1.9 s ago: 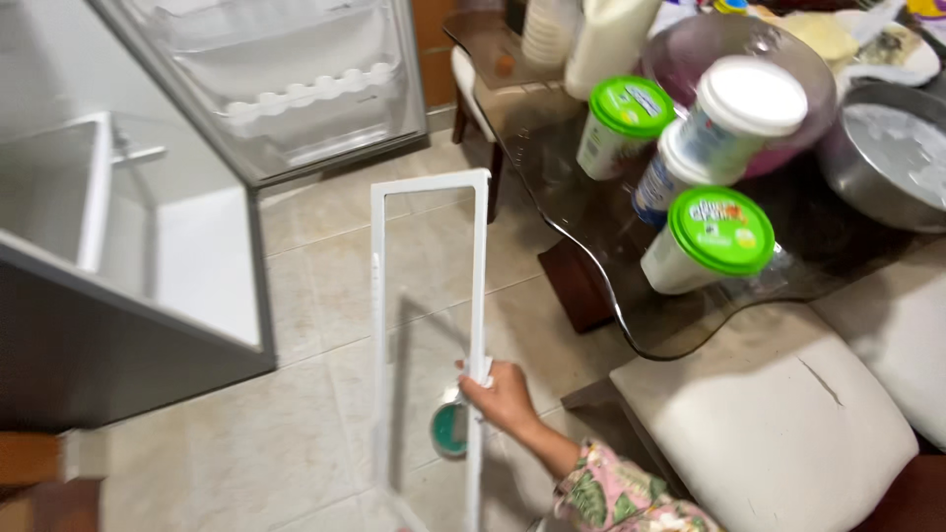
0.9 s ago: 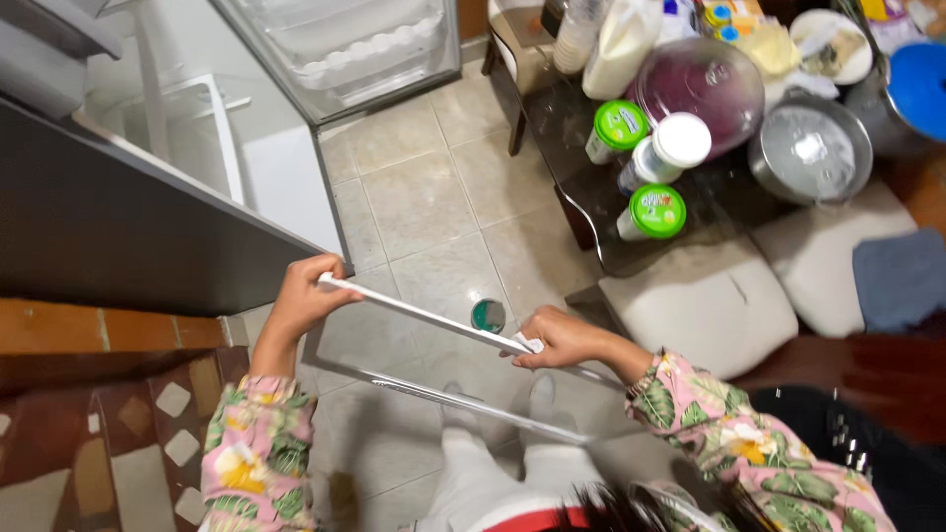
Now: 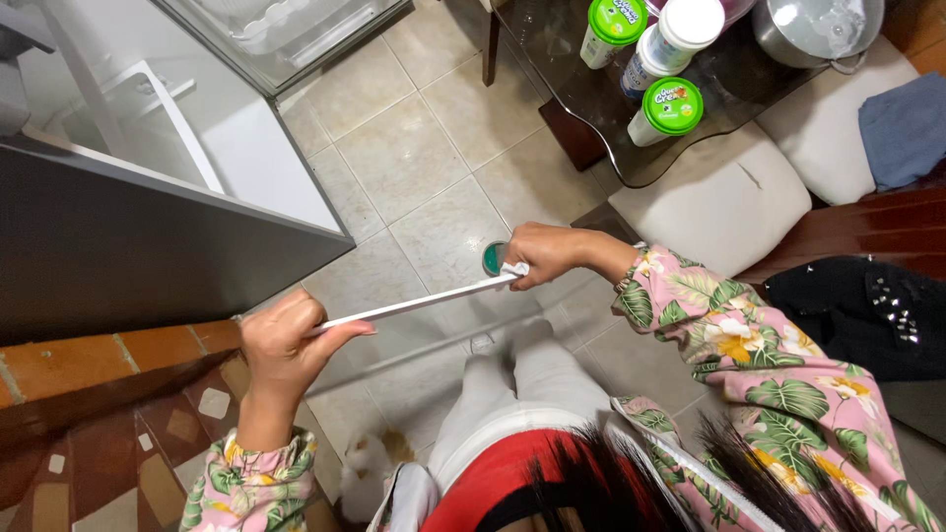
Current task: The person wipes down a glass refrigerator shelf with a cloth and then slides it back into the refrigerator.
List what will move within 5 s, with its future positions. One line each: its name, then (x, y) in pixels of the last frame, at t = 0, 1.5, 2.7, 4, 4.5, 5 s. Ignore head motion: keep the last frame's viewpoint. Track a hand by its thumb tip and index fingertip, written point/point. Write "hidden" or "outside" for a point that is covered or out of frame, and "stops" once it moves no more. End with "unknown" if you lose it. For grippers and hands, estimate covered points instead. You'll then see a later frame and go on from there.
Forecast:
white-framed glass shelf with vent slots: (440, 334) (327, 124) outside (327, 129) (309, 144) (305, 175)
white cloth: (514, 270) (412, 15) outside hidden hidden hidden
left hand: (367, 324)/(308, 340) (304, 66)/(264, 69) outside/(274, 23) (302, 198)/(315, 215) (323, 217)/(336, 221) (333, 230)/(342, 231)
right hand: (513, 291)/(531, 276) (438, 96)/(441, 87) (403, 158)/(406, 189) (350, 79)/(359, 76) (330, 98)/(332, 93) (338, 132)/(333, 132)

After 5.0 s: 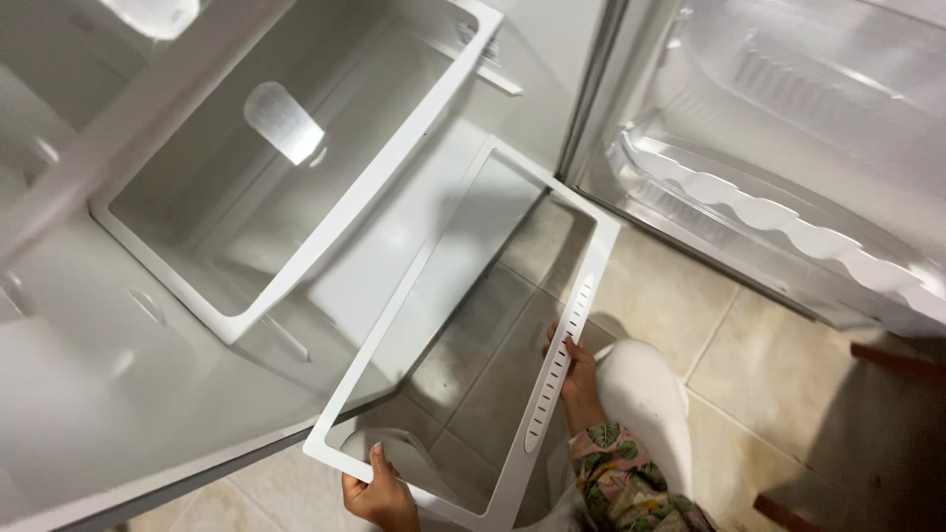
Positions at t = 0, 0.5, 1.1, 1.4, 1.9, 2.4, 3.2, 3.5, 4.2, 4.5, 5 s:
white-framed glass shelf with vent slots: (464, 328) (477, 299) (465, 293) (468, 269) (451, 263) (423, 252) (378, 211) (363, 207) (357, 209) stops
left hand: (375, 447)/(378, 467) (388, 434)/(383, 432) (375, 411)/(376, 413) (378, 404)/(372, 406) (385, 389)/(367, 396) (372, 407)/(365, 399) (396, 386)/(352, 379) (401, 363)/(350, 350) (391, 355)/(349, 335) stops
right hand: (564, 339)/(563, 321) (567, 320)/(566, 304) (546, 323)/(545, 304) (547, 309)/(547, 289) (535, 294)/(541, 273) (507, 263)/(512, 246) (445, 234)/(442, 250) (438, 231)/(434, 246) (441, 154)/(433, 169) (426, 129)/(420, 142) (428, 143)/(419, 152)

